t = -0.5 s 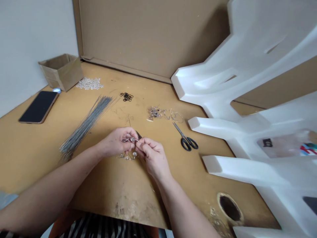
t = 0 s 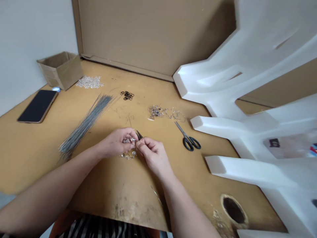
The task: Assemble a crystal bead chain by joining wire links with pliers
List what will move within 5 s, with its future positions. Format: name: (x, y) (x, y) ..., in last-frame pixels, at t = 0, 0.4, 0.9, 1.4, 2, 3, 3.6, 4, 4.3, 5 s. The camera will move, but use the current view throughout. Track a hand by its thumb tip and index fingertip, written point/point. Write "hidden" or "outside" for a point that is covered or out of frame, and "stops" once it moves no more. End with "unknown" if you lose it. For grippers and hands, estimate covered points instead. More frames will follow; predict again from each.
crystal bead chain: (129, 152) (128, 152) (124, 156) (124, 155) (125, 158) (127, 157) (129, 157) (126, 154) (126, 157) (127, 157)
left hand: (136, 147)/(136, 142) (136, 147)/(134, 142) (131, 145)/(133, 144) (131, 143)/(132, 144) (133, 144)/(132, 147) (139, 147)/(136, 147) (138, 150)/(137, 148) (137, 146)/(133, 144) stops
right hand: (137, 141)/(141, 152) (137, 145)/(139, 145) (134, 146)/(134, 152) (133, 145)/(133, 150) (138, 145)/(133, 150) (143, 145)/(139, 153) (141, 146)/(141, 153) (139, 144)/(139, 143) (135, 144)/(137, 149) (138, 143)/(137, 147)

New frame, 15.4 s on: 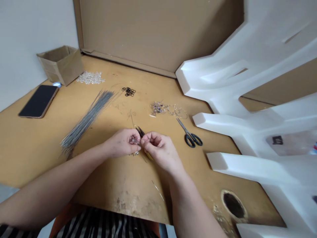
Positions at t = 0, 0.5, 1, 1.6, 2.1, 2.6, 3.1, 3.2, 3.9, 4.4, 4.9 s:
crystal bead chain: (135, 146) (135, 144) (136, 144) (138, 144) (140, 154) (139, 150) (140, 150) (139, 151) (135, 154) stops
left hand: (139, 147)/(139, 144) (138, 144)/(137, 144) (138, 142)/(136, 144) (141, 140)/(138, 142) (143, 142)/(141, 145) (144, 139)/(141, 141) (142, 139)/(140, 141) (141, 139)/(140, 141) (140, 137)/(140, 144) (135, 137)/(135, 143) (137, 135)/(138, 141)
right hand: (142, 141)/(143, 144) (141, 139)/(143, 144) (142, 140)/(143, 145) (142, 144)/(143, 147) (145, 147)/(148, 152) (146, 141)/(145, 146) (144, 141)/(143, 146) (144, 141)/(143, 146) (142, 143)/(141, 147) (138, 142)/(138, 148) (138, 141)/(139, 145)

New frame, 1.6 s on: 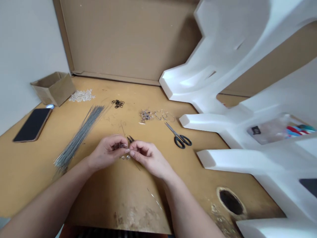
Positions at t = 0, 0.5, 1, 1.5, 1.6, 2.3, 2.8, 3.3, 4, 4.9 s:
crystal bead chain: (125, 153) (128, 161) (127, 158) (127, 158) (127, 159) (123, 163) (123, 164) (123, 161) (122, 163) (123, 164)
right hand: (129, 152)/(131, 155) (131, 154)/(135, 158) (130, 148)/(132, 154) (129, 149)/(131, 154) (129, 149)/(131, 153) (127, 151)/(129, 156) (124, 151)/(126, 156) (125, 150)/(127, 153) (127, 146)/(128, 150) (127, 145)/(128, 148)

